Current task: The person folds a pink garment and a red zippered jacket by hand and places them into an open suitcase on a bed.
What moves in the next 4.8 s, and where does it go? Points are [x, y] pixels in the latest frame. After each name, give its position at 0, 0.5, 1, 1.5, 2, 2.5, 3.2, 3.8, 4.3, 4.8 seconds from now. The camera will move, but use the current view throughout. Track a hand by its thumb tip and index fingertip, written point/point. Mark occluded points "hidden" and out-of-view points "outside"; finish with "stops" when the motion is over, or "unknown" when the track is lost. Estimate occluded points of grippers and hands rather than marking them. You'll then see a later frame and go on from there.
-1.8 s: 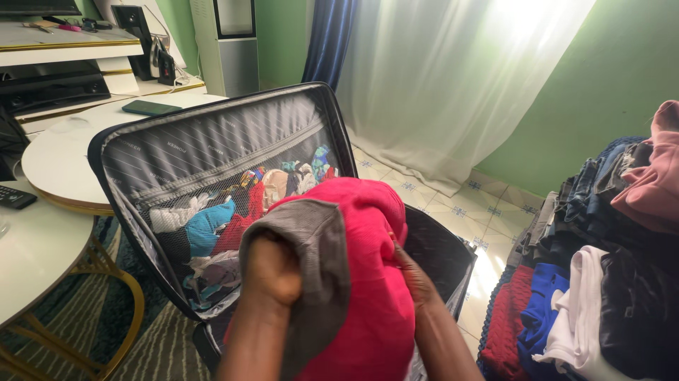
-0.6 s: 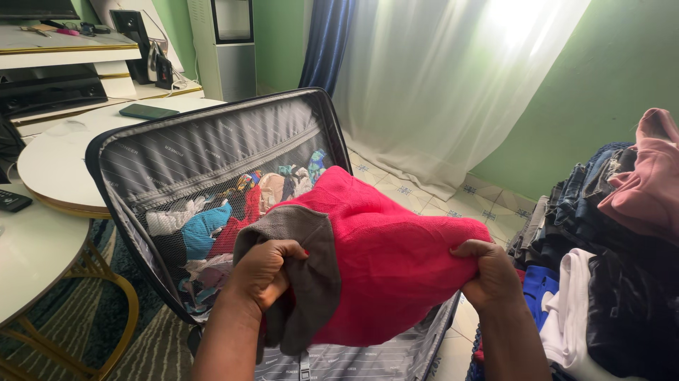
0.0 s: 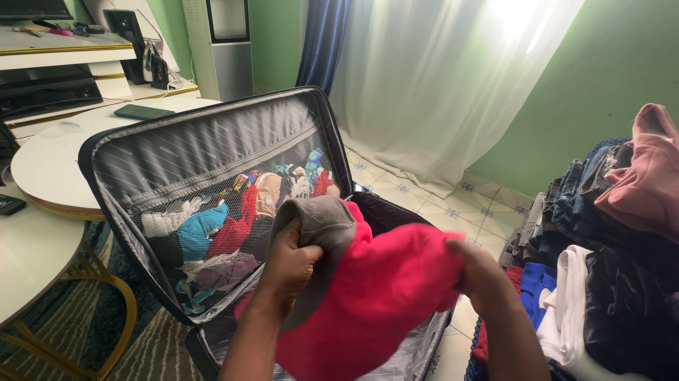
pink and gray garment: [355, 286] [331, 288] [370, 283] [383, 281] [406, 297] [395, 301] [336, 261] [342, 269] [402, 237] [362, 276]
left hand: [323, 251]/[329, 210] [316, 244]/[329, 207] [308, 253]/[325, 215] [336, 274]/[312, 239] [345, 297]/[351, 277] [353, 275]/[366, 269] [268, 248]/[294, 214] [274, 259]/[307, 235] [303, 266]/[326, 253] [284, 239]/[299, 224]
right hand: [451, 240]/[440, 247] [371, 263]/[367, 245] [420, 242]/[415, 218] [448, 215]/[447, 203] [460, 201]/[472, 186] [464, 202]/[470, 189] [420, 212]/[394, 214] [423, 225]/[407, 216] [510, 200]/[493, 169] [434, 220]/[390, 232]

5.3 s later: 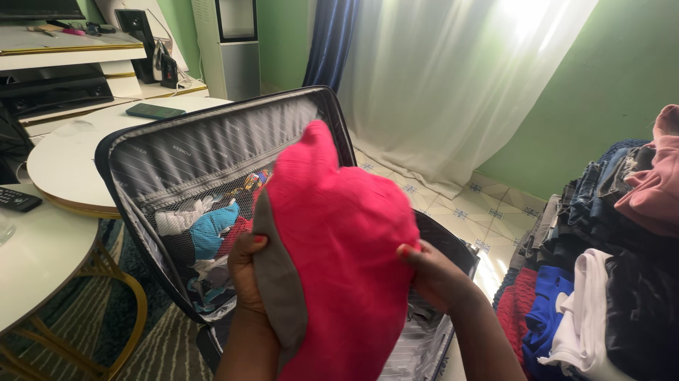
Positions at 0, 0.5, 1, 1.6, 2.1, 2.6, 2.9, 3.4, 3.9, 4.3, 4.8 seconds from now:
pink and gray garment: [337, 259] [361, 271] [384, 260] [365, 268] [335, 281] [371, 274] [362, 253] [355, 271] [329, 257] [327, 267] [356, 280]
left hand: [258, 239]/[283, 206] [323, 254]/[346, 242] [344, 263]/[355, 255] [318, 223]/[347, 222] [266, 205]/[286, 204] [327, 256]/[337, 244] [310, 236]/[323, 226] [281, 218]/[301, 202] [255, 212]/[276, 191] [256, 216]/[273, 193] [305, 219]/[330, 220]
right hand: [398, 250]/[380, 239] [408, 233]/[400, 227] [449, 233]/[430, 207] [439, 227]/[393, 226] [388, 268]/[368, 261] [432, 208]/[413, 208] [456, 219]/[429, 211] [424, 248]/[396, 247] [377, 247]/[379, 232] [431, 225]/[380, 239] [426, 225]/[408, 225]

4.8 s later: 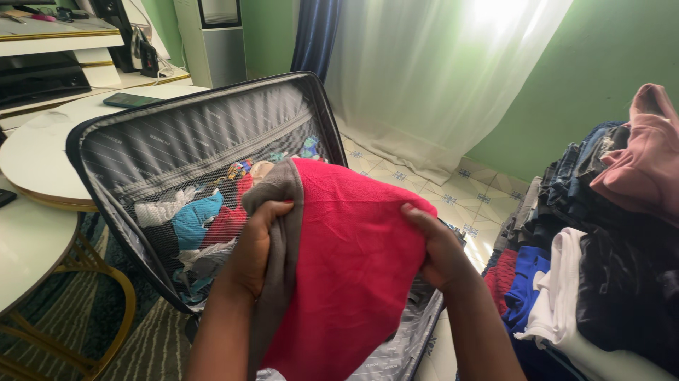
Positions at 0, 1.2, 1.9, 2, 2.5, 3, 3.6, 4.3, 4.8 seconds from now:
pink and gray garment: [339, 265] [351, 266] [352, 270] [350, 269] [345, 268] [352, 273] [336, 271] [334, 273] [340, 271]
left hand: [285, 205]/[311, 205] [295, 201]/[306, 198] [279, 208]/[291, 201] [284, 199]/[294, 192] [257, 214]/[274, 204] [302, 224]/[307, 216] [275, 227]/[279, 222] [250, 225]/[270, 214] [241, 202]/[274, 199]
right hand: [408, 209]/[392, 209] [404, 208]/[395, 203] [419, 208]/[407, 202] [422, 212]/[407, 201] [415, 201]/[400, 192] [413, 196]/[408, 190] [405, 209]/[394, 198] [429, 211]/[385, 226] [408, 205]/[400, 192]

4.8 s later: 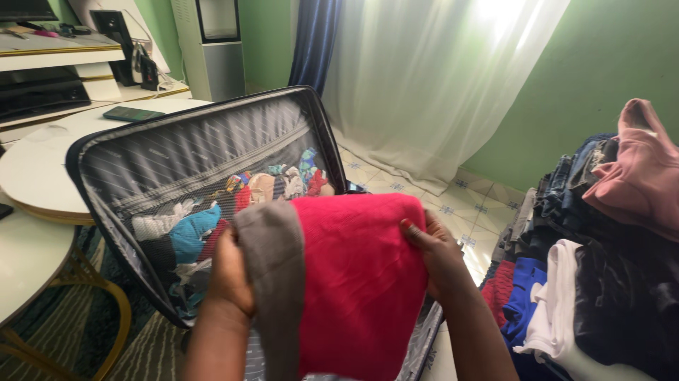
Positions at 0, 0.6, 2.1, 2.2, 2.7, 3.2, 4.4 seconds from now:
pink and gray garment: [339, 284] [352, 276] [395, 240] [388, 235] [328, 251] [364, 257] [364, 252]
left hand: [242, 215]/[274, 212] [322, 252]/[328, 244] [346, 240]/[353, 226] [367, 242]/[370, 223] [285, 218]/[319, 214] [335, 242]/[358, 226] [327, 234]/[329, 215]
right hand: [406, 219]/[398, 205] [422, 217]/[410, 212] [425, 234]/[421, 219] [420, 232]/[415, 218] [354, 294]/[330, 247] [390, 213]/[375, 207] [422, 214]/[395, 202]

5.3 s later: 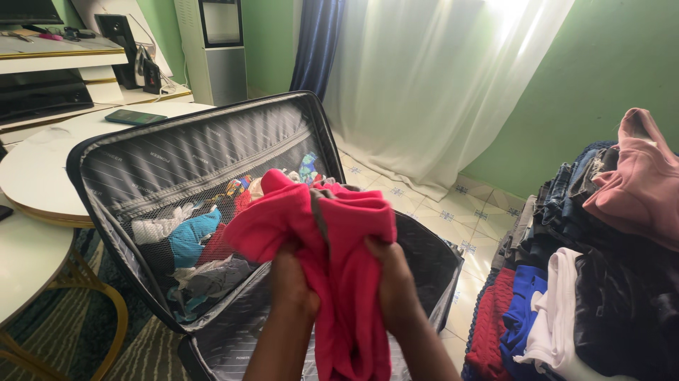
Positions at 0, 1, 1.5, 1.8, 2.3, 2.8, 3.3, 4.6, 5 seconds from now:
pink and gray garment: [334, 259] [332, 276] [348, 293] [342, 291] [357, 288] [363, 286] [358, 274] [369, 285] [345, 288]
left hand: [295, 230]/[305, 214] [277, 228]/[320, 214] [356, 257]/[365, 242] [306, 244]/[336, 226] [316, 247]/[361, 232] [325, 232]/[361, 224] [331, 227]/[348, 217] [316, 234]/[330, 230] [288, 237]/[312, 229]
right hand: [375, 239]/[353, 227] [339, 246]/[334, 212] [345, 246]/[348, 209] [344, 237]/[344, 200] [341, 261]/[348, 209] [325, 243]/[388, 205] [364, 234]/[359, 204] [419, 221]/[409, 199] [407, 247]/[404, 237]

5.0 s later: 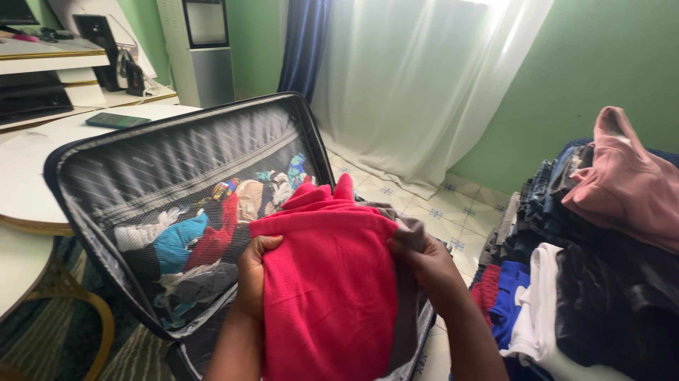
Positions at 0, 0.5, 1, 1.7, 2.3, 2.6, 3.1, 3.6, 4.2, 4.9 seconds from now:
pink and gray garment: [334, 288] [342, 279] [326, 284] [324, 297] [314, 298] [322, 301] [336, 299] [335, 262] [329, 272] [376, 272]
left hand: [275, 238]/[299, 229] [279, 250]/[313, 239] [260, 249]/[291, 236] [272, 257]/[298, 250] [259, 249]/[284, 239] [263, 246]/[297, 246] [273, 234]/[334, 242] [320, 249]/[335, 246] [328, 253]/[347, 251] [314, 256]/[334, 241]
right hand: [395, 244]/[391, 236] [417, 205]/[405, 202] [442, 211]/[401, 207] [378, 242]/[380, 233] [375, 290]/[367, 236] [376, 257]/[365, 230] [360, 235]/[384, 214] [338, 241]/[349, 213] [332, 235]/[338, 207] [426, 235]/[412, 227]

